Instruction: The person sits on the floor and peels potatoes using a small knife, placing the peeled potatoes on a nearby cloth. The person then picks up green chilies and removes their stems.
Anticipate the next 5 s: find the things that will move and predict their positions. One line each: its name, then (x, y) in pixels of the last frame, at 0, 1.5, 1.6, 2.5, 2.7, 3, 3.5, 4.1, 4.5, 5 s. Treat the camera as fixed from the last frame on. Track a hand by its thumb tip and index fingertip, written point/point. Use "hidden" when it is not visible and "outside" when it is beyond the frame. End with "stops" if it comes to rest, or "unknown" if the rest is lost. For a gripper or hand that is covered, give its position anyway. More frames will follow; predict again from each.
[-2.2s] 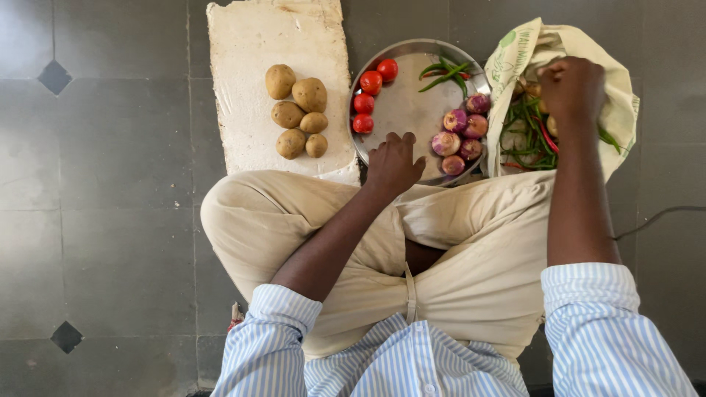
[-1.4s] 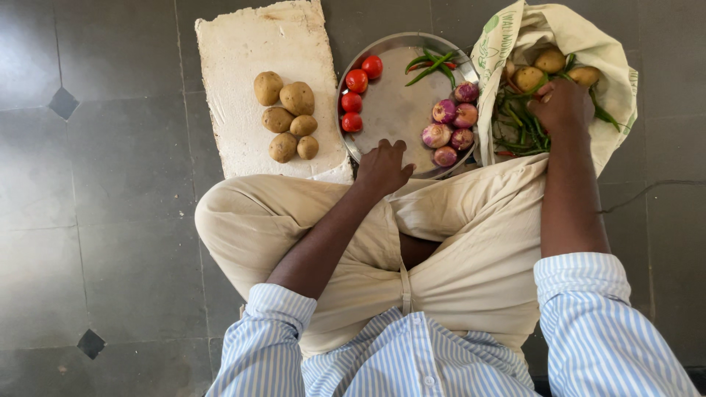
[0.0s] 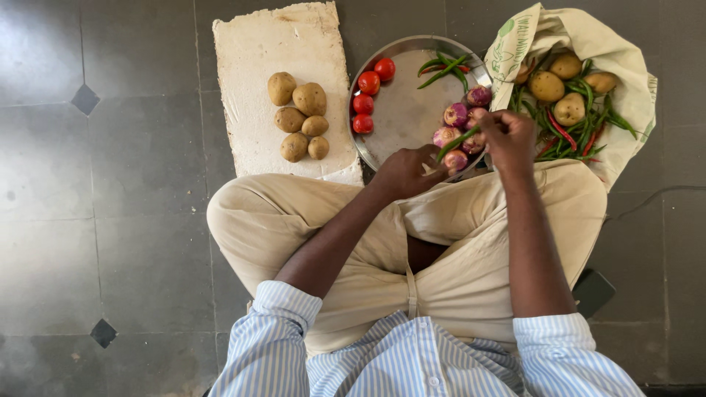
long green chili: (457, 141) (409, 125) (414, 131) (413, 137) (407, 137) (419, 133) (398, 144) (402, 141) (413, 145) (409, 140)
left hand: (445, 173)/(437, 156) (391, 129)/(408, 133) (386, 130)/(407, 130) (379, 122)/(404, 129) (371, 122)/(399, 125) (394, 129)/(405, 125) (386, 127)/(403, 124) (412, 137)/(412, 135) (404, 138)/(406, 131) (404, 131)/(398, 126)
right hand: (480, 117)/(479, 128) (418, 155)/(406, 136) (414, 163)/(401, 143) (404, 161)/(400, 145) (411, 160)/(399, 142) (407, 161)/(400, 145) (424, 156)/(411, 134) (415, 155)/(421, 150) (415, 154)/(412, 136) (419, 149)/(414, 140)

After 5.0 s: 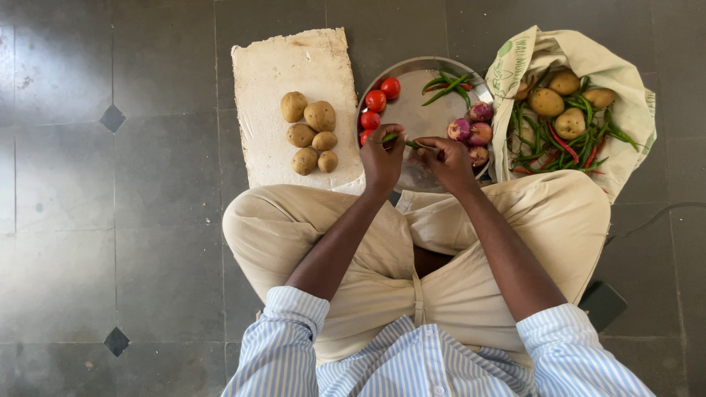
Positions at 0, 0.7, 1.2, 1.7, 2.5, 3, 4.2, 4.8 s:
long green chili: (410, 143) (406, 141) (400, 136) (394, 139) stops
right hand: (420, 151)/(415, 143) (414, 155)/(412, 152) (415, 162)/(409, 153) (429, 148)/(430, 133) (419, 163)/(407, 148) (413, 165)/(403, 146) (417, 165)/(404, 141) (419, 162)/(406, 141)

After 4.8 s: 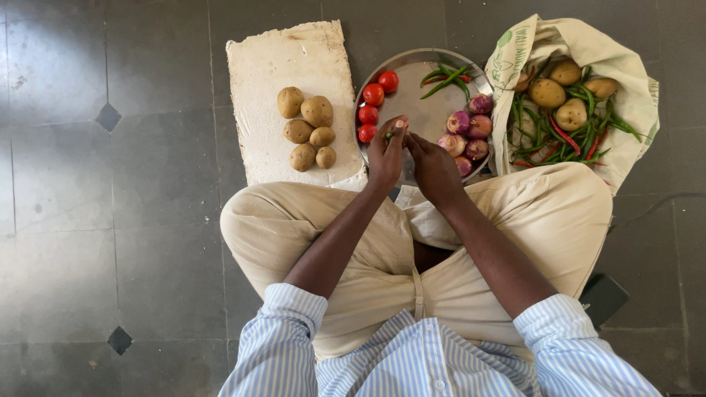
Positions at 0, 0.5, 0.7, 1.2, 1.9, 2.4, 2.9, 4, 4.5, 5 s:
long green chili: (389, 135) (392, 135) (390, 134) (393, 135) (396, 137) (395, 136) (391, 135) (408, 141) stops
left hand: (399, 126)/(404, 120) (402, 126)/(407, 120) (401, 125)/(405, 120) (403, 126)/(406, 120) (405, 128)/(406, 117) (404, 126)/(407, 117) (400, 125)/(404, 118) (398, 125)/(410, 134) (396, 125)/(406, 133) (392, 122)/(403, 130)
right hand: (419, 158)/(405, 136) (416, 159)/(404, 139) (418, 160)/(404, 140) (417, 160)/(403, 141) (416, 155)/(405, 139) (411, 159)/(402, 141) (410, 159)/(402, 146) (419, 151)/(417, 142) (424, 149)/(420, 141) (427, 142)/(425, 139)

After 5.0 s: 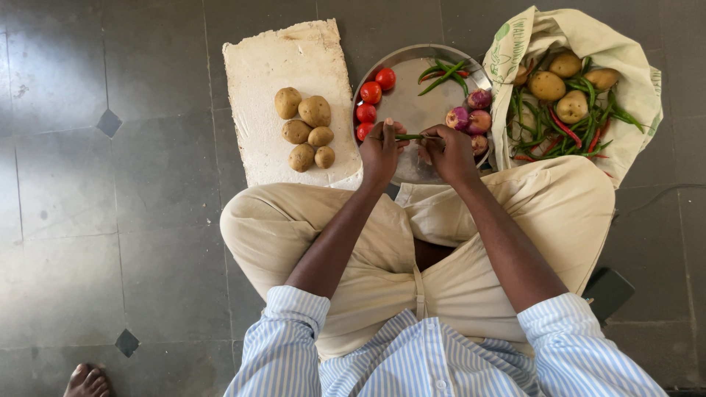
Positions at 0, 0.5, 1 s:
left hand: (389, 121)/(400, 129) (390, 125)/(401, 131) (374, 124)/(395, 119)
right hand: (424, 140)/(423, 136) (450, 126)/(448, 114) (405, 159)/(394, 136)

